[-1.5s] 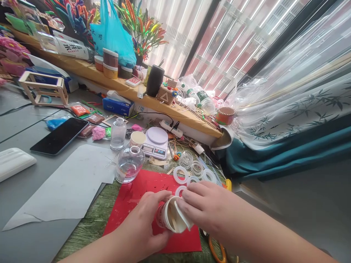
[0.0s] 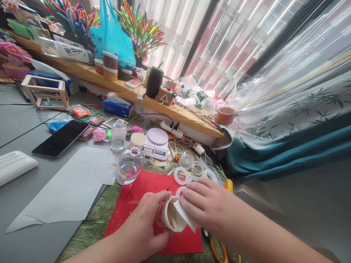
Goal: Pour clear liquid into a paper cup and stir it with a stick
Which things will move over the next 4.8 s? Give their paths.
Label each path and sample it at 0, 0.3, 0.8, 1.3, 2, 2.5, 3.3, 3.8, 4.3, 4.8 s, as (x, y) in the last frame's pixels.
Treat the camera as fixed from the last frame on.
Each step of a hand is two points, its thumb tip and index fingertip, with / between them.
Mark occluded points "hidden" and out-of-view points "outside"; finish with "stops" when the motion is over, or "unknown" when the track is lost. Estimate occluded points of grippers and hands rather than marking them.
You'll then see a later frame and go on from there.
paper cup with wooden stick: (171, 215) (170, 214) (169, 211) (161, 177) stops
white paper cup: (187, 213) (188, 212) (194, 208) (196, 215) (198, 217) (186, 219) (169, 233) (172, 229) (179, 216) (175, 218)
large clear bottle: (130, 165) (130, 165) (130, 165) (130, 165) (130, 165) (130, 161) (124, 159) (126, 171) (143, 193) (147, 199)
left hand: (161, 228)/(170, 198) (160, 225)/(169, 197) (161, 220)/(164, 192) (164, 182)/(154, 163) unknown
right hand: (189, 209)/(180, 207) (191, 208)/(179, 202) (192, 223)/(187, 198) (187, 222)/(193, 196) (187, 224)/(195, 201) (178, 235)/(187, 205) (164, 256)/(168, 217) (165, 249)/(175, 212) (173, 230)/(182, 204) (167, 237)/(177, 203)

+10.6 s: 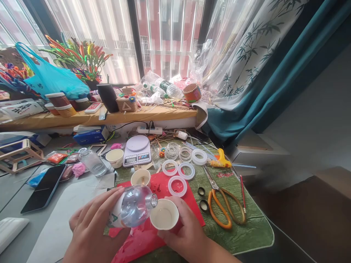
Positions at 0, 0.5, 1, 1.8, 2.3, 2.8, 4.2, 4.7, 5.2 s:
paper cup with wooden stick: (141, 179) (141, 179) (141, 179) (141, 179) (141, 179) (142, 184) (157, 205) stops
white paper cup: (165, 216) (165, 215) (166, 214) (167, 213) (176, 209) (189, 191) (163, 197) (157, 193) (153, 188)
large clear bottle: (129, 207) (123, 205) (103, 181) (111, 176) stops
left hand: (118, 212)/(123, 193) (121, 213)/(115, 189) (116, 185)/(103, 175) (119, 183)/(101, 169) (132, 199)/(128, 185) (147, 188)/(135, 172) (155, 220)/(159, 196) stops
right hand: (159, 234)/(161, 203) (159, 234)/(162, 202) (162, 231)/(165, 200) (161, 228)/(164, 201) (169, 220)/(174, 196) (183, 199)/(188, 178) (171, 200)/(152, 194) (160, 188)/(152, 187) (154, 189)/(148, 186)

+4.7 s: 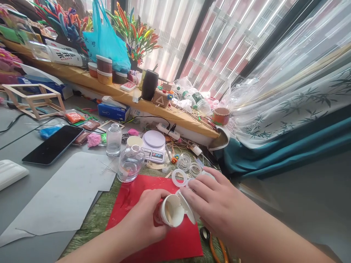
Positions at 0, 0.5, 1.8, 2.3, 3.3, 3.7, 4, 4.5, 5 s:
white paper cup: (189, 204) (191, 198) (177, 210) stops
right hand: (193, 200)/(183, 195) (193, 200)/(183, 193) (180, 214)/(172, 201) (185, 206)/(177, 199) (182, 207)/(173, 197) (184, 205)/(174, 200) (183, 207)/(173, 198) stops

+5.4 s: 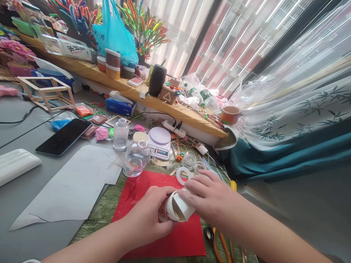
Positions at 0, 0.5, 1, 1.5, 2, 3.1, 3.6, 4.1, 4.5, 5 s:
white paper cup: (185, 205) (190, 203) (190, 202) (191, 204) (192, 203) (189, 204) (200, 199) (193, 205) stops
right hand: (189, 205)/(179, 195) (195, 204)/(184, 193) (195, 205)/(184, 193) (196, 206)/(184, 194) (195, 210)/(184, 197) (195, 210)/(181, 196) (201, 207)/(189, 189) (194, 213)/(184, 197) (194, 212)/(184, 197) (198, 213)/(186, 199)

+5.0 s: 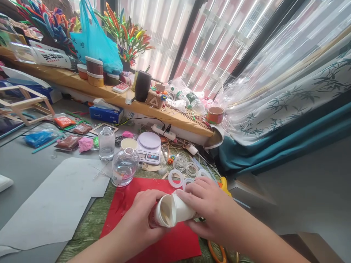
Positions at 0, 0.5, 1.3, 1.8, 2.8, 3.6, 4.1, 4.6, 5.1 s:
paper cup with wooden stick: (163, 212) (164, 210) (162, 208) (164, 212) (153, 196) (167, 223) stops
white paper cup: (183, 207) (182, 203) (174, 174) (163, 176) (163, 169) stops
black bottle cap: (202, 234) (202, 234) (202, 234) (202, 234) (202, 234) (202, 234) (210, 223) (150, 154) (124, 154)
left hand: (164, 225)/(169, 205) (163, 224)/(169, 203) (163, 223)/(164, 199) (165, 231)/(166, 203) (154, 207)/(153, 187) (161, 240)/(168, 200) (125, 180)/(110, 159) (125, 176)/(110, 150) (123, 177)/(112, 154)
right hand: (188, 216)/(176, 203) (188, 215)/(177, 198) (171, 176)/(175, 168) (159, 182)/(162, 170) (199, 179)/(201, 171) (207, 241)/(204, 235) (209, 228)/(205, 218) (153, 161)/(144, 153) (130, 158)/(120, 159)

